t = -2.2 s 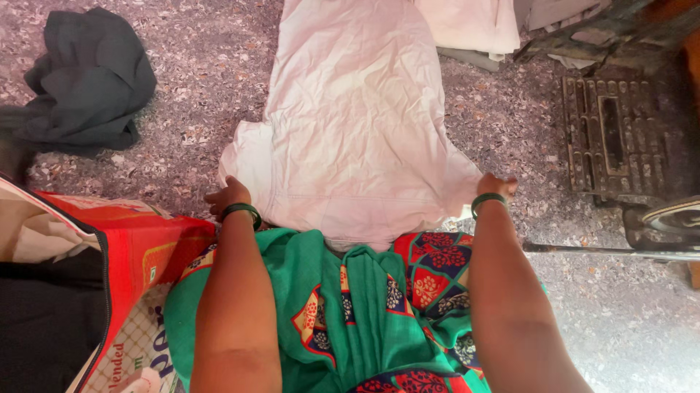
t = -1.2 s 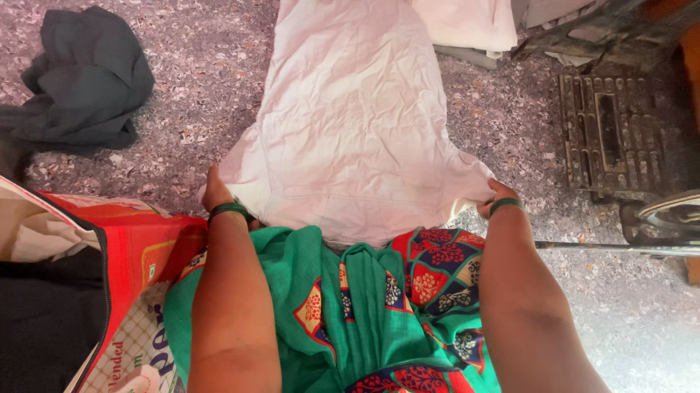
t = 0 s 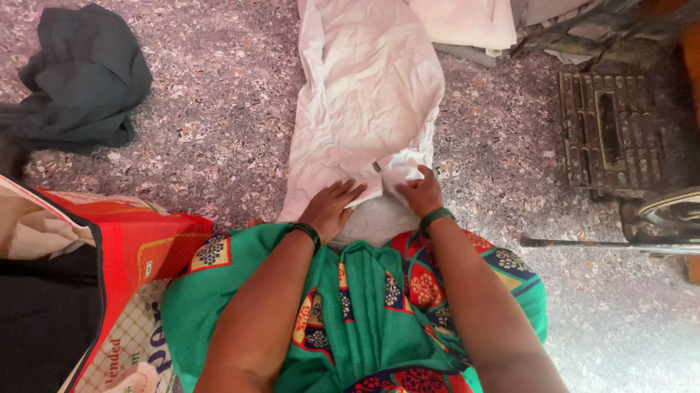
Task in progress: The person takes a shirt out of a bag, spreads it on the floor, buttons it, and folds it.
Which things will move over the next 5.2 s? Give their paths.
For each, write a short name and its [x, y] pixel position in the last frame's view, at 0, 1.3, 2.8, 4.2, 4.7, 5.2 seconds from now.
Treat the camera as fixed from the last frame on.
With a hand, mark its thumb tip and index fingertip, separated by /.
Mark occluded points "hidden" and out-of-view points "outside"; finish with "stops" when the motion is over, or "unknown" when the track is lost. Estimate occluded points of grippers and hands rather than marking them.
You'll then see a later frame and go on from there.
pale grey button-up shirt: [364, 118] [360, 119] [364, 126] [356, 121] [361, 139] [367, 140]
left hand: [350, 211]/[363, 186] [357, 243]/[361, 233] [365, 153]/[355, 122] [373, 180]/[364, 144] [367, 220]/[364, 171] [361, 214]/[378, 177]
right hand: [400, 188]/[419, 167] [357, 230]/[339, 199] [428, 71]/[414, 90] [381, 131]/[383, 113] [398, 125]/[402, 130] [420, 31]/[427, 32]

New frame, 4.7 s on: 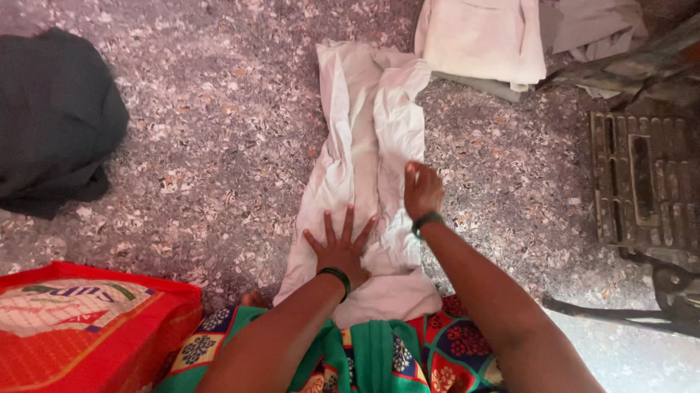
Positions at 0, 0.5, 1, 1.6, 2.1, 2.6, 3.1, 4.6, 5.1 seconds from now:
left hand: [372, 278]/[370, 220] [366, 267]/[385, 226] [366, 255]/[389, 219] [367, 249]/[392, 221] [377, 253]/[390, 219] [372, 252]/[393, 222] [360, 253]/[391, 218] [309, 235]/[278, 201] [320, 248]/[300, 232]
right hand: [409, 165]/[411, 167] [436, 52]/[442, 53] [329, 89]/[348, 79] [364, 52]/[372, 25] [332, 107]/[336, 79] [354, 133]/[359, 107] [381, 118]/[394, 106] [433, 233]/[441, 216] [424, 248]/[424, 234]

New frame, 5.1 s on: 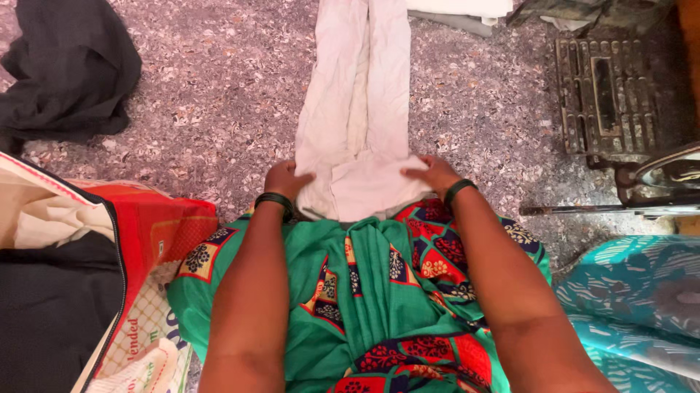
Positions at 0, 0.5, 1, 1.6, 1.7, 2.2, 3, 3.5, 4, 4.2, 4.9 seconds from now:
pale grey button-up shirt: [357, 115] [356, 109] [353, 111] [357, 109] [358, 109] [354, 103] [351, 101] [354, 104] [354, 103] [355, 104] [354, 96]
left hand: [312, 184]/[295, 175] [311, 190]/[309, 171] [321, 204]/[327, 182] [340, 174]/[339, 172] [314, 154]/[318, 157] [329, 161]/[332, 156] [346, 219]/[377, 196] [355, 225]/[379, 198] [317, 186]/[298, 167] [309, 191]/[282, 185] [293, 142]/[258, 124]
right hand: [402, 171]/[405, 165] [375, 203]/[373, 171] [393, 162]/[391, 168] [443, 135]/[432, 137] [430, 136]/[423, 141] [344, 210]/[335, 190] [391, 174]/[390, 168] [386, 154]/[391, 153] [392, 172]/[414, 168] [391, 165]/[404, 179] [403, 135]/[405, 111]

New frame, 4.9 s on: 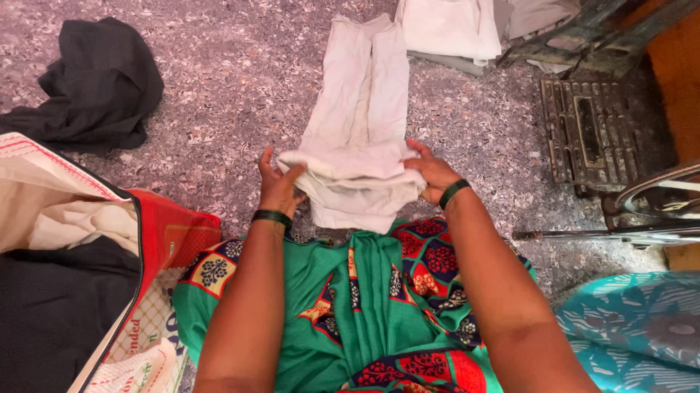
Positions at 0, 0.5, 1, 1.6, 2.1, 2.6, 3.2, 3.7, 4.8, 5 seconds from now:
pale grey button-up shirt: [359, 129] [357, 136] [359, 135] [355, 143] [356, 161] [356, 161] [353, 163] [355, 154] [356, 202] [357, 199]
left hand: [303, 167]/[271, 150] [322, 239]/[326, 197] [338, 241]/[346, 233] [318, 233]/[319, 220] [349, 194]/[346, 164] [354, 192]/[351, 169] [364, 180]/[364, 155] [364, 178]/[364, 151] [330, 200]/[309, 181] [327, 185]/[316, 161]
right hand: [404, 164]/[406, 143] [385, 202]/[392, 177] [360, 247]/[350, 227] [344, 220]/[340, 211] [363, 181]/[363, 176] [359, 184]/[360, 161] [361, 86]/[398, 72] [367, 72]/[374, 53] [392, 169]/[410, 157] [386, 167]/[400, 148]

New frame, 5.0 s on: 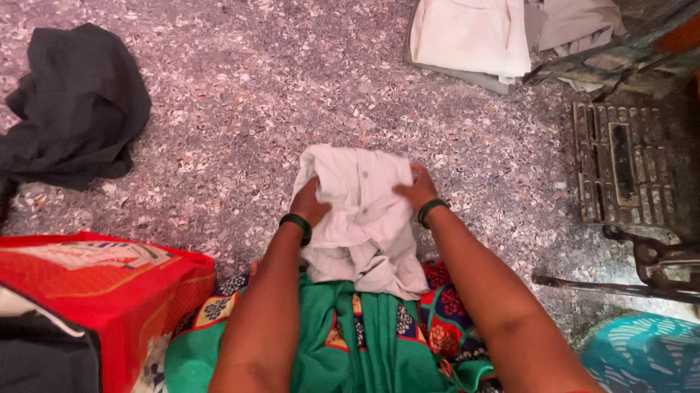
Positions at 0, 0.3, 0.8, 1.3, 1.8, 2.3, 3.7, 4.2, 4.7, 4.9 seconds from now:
pale grey button-up shirt: [361, 216] [371, 168] [367, 168] [369, 171] [369, 172] [368, 169] [377, 189] [375, 192] [371, 190] [369, 190]
left hand: [331, 207]/[319, 179] [336, 173]/[301, 154] [350, 214]/[337, 200] [334, 199]/[329, 184] [345, 214]/[331, 207] [326, 213]/[307, 203] [309, 183]/[307, 164] [346, 201]/[339, 172] [389, 250]/[400, 217] [385, 244]/[392, 220]
right hand: [394, 188]/[410, 166] [410, 137]/[435, 107] [408, 196]/[383, 168] [421, 203]/[422, 186] [397, 207]/[393, 188] [385, 263]/[359, 213] [348, 278]/[338, 245] [394, 211]/[386, 198] [426, 190]/[434, 189] [430, 189]/[438, 186]

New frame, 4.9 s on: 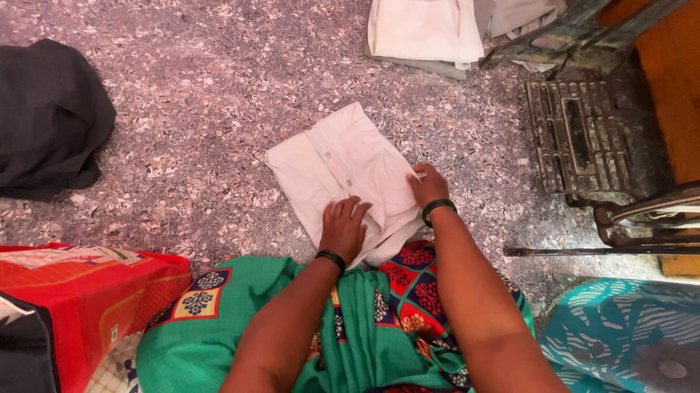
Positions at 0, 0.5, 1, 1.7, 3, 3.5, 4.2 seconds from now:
pale grey button-up shirt: [347, 180] [352, 178] [352, 177] [354, 181] [330, 175] [335, 191] [337, 186]
left hand: [363, 229]/[368, 206] [366, 234]/[376, 214] [373, 254]/[373, 231] [332, 222]/[301, 205] [263, 218]/[288, 195] [290, 239]/[293, 227] [293, 178]/[278, 162]
right hand: [405, 174]/[414, 170] [381, 215]/[387, 206] [382, 211]/[377, 198] [415, 181]/[424, 164] [392, 215]/[357, 200] [396, 227]/[377, 201] [400, 175]/[394, 191]

